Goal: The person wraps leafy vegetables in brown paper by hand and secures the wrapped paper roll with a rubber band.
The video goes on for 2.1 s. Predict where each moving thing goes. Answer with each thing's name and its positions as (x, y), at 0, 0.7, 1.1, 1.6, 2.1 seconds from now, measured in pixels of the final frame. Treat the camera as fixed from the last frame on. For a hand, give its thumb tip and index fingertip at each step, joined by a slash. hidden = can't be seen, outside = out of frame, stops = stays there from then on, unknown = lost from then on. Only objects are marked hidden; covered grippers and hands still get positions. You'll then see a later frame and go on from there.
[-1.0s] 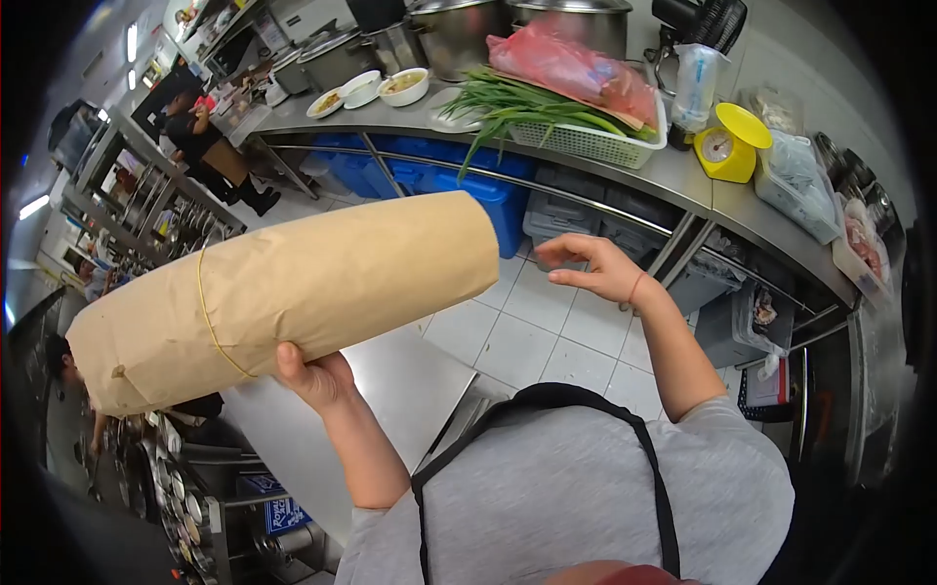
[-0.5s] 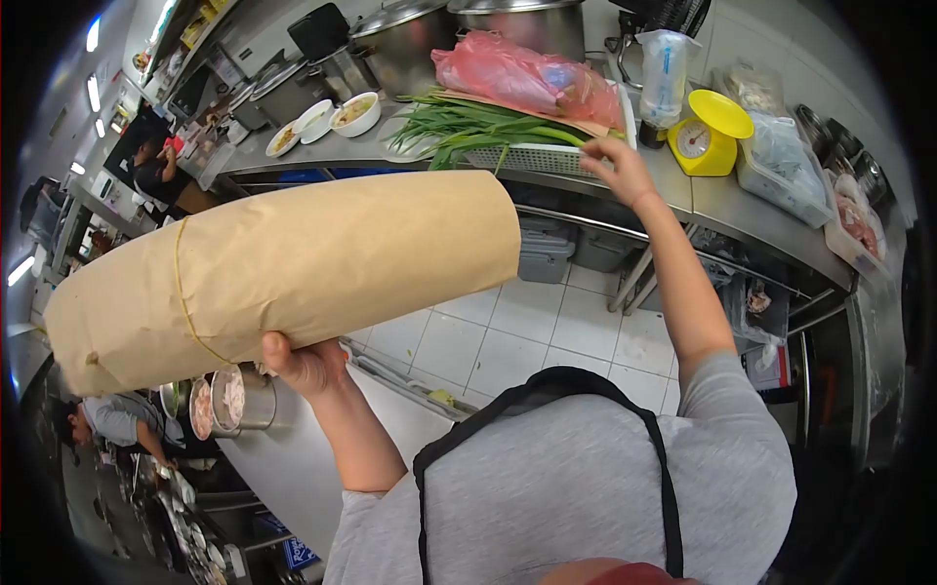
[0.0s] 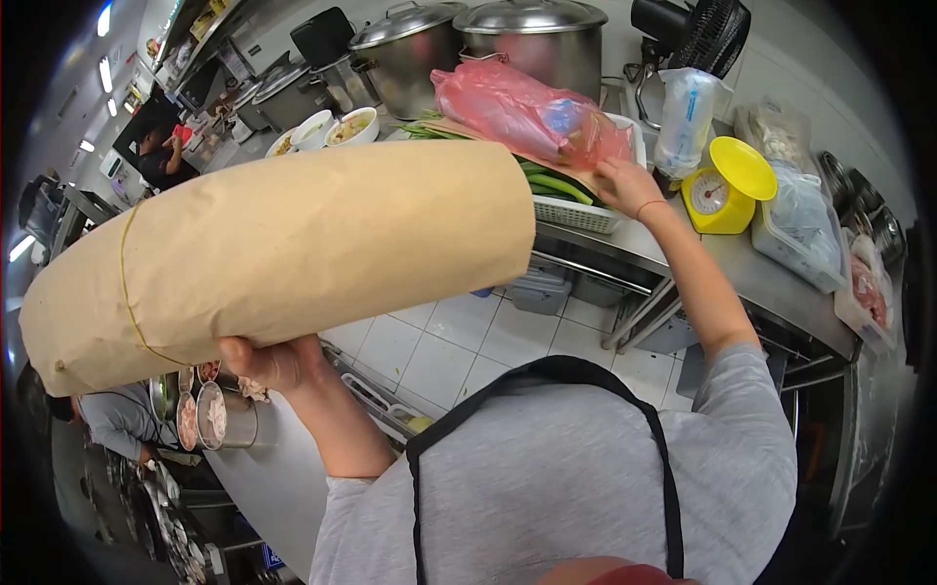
brown paper roll with rubber band: (271, 279) (342, 145) (332, 129) (274, 278) outside
brown paper sheet: (542, 159) (556, 134) (544, 105) (496, 60) (358, 178)
pink plastic bag: (530, 114) (534, 90) (542, 65) (558, 116) (558, 116)
right hand: (602, 191)/(603, 179) (589, 134)/(583, 129) (587, 102)/(579, 94) outside (365, 132)/(347, 124)

